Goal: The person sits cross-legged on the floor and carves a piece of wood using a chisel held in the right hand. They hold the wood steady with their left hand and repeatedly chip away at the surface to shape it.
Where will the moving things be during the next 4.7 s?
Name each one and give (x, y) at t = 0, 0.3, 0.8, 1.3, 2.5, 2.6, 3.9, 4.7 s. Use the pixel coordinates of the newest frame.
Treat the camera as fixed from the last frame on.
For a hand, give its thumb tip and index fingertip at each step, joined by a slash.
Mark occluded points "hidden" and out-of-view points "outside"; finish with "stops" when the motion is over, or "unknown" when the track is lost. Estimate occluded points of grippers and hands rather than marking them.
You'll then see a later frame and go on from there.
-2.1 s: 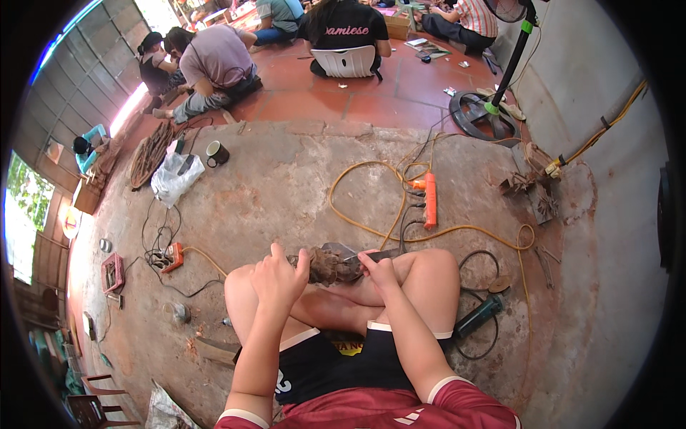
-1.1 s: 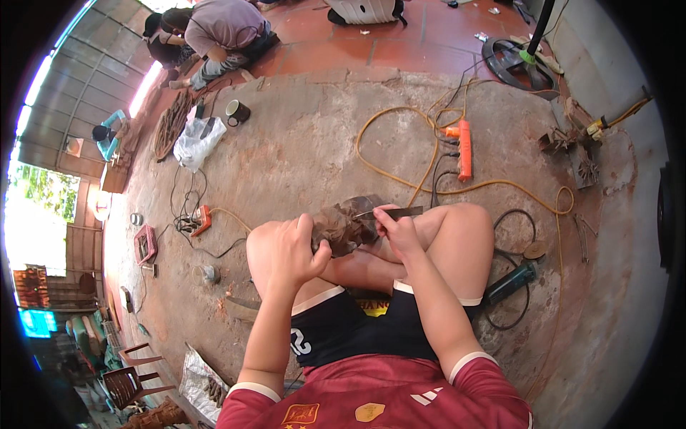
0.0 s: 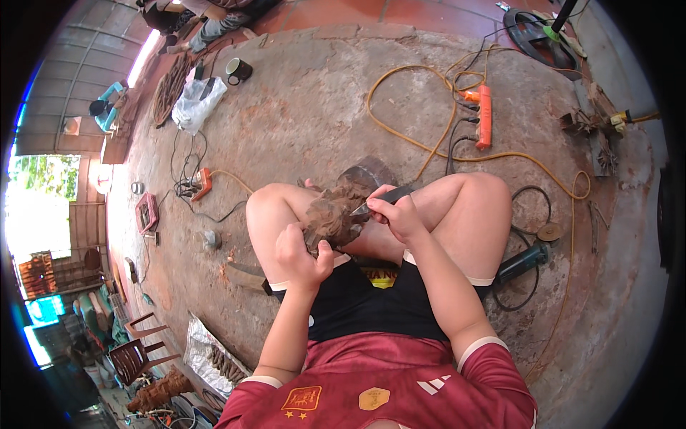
flat metal chisel: (384, 199) (387, 201) (364, 175) (367, 184) (377, 181) stops
left hand: (323, 241)/(306, 228) (334, 243)/(315, 230) (334, 243)/(316, 231) (332, 242)/(312, 230) (336, 243)/(319, 231) stops
right hand: (369, 200)/(371, 200) (364, 206)/(364, 203) (349, 198)/(350, 194) (347, 200)/(347, 197) (352, 206)/(349, 202) (352, 205)/(350, 202) stops

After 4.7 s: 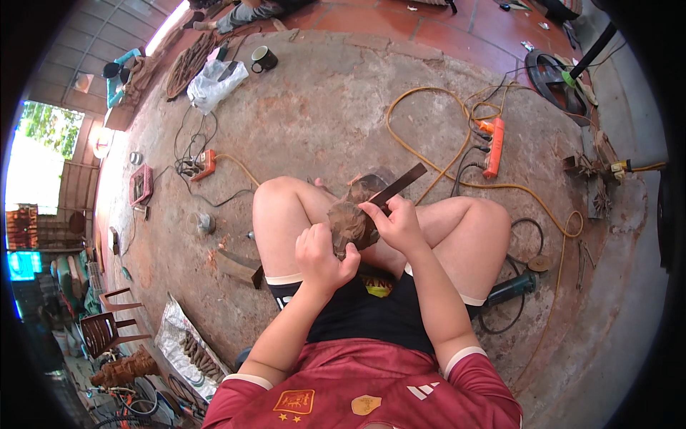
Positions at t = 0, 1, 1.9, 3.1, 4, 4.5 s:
carved brown wood piece: (355, 217) (355, 219) (354, 217) (355, 216) (362, 211) (370, 172)
flat metal chisel: (393, 189) (396, 193) (396, 196) (395, 218) (401, 189) (435, 169)
left hand: (348, 245)/(332, 231) (350, 244)/(334, 232) (351, 245)/(334, 232) (354, 246)/(338, 233) (359, 232)/(345, 215) (336, 140)/(327, 132)
right hand: (365, 205)/(366, 205) (367, 207)/(365, 206) (366, 209)/(364, 208) (363, 215)/(367, 215) (372, 197)/(373, 193) (408, 165)/(406, 161)

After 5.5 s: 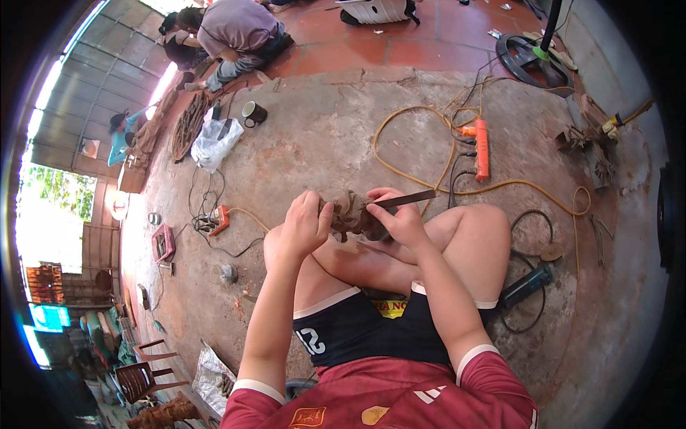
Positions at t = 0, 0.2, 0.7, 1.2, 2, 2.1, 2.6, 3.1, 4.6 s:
flat metal chisel: (400, 201) (398, 199) (390, 193) (387, 203) (386, 204) (385, 203) (390, 200) (391, 197) (393, 195)
left hand: (328, 205)/(318, 205) (338, 199)/(326, 201) (329, 218)/(320, 218) (328, 226)/(320, 226) (332, 227)/(324, 229) stops
right hand: (370, 208)/(374, 206) (370, 206)/(374, 203) (363, 205)/(366, 202) (360, 214)/(357, 209) (363, 213)/(360, 207) (362, 213)/(362, 209) (364, 207)/(365, 206) stops

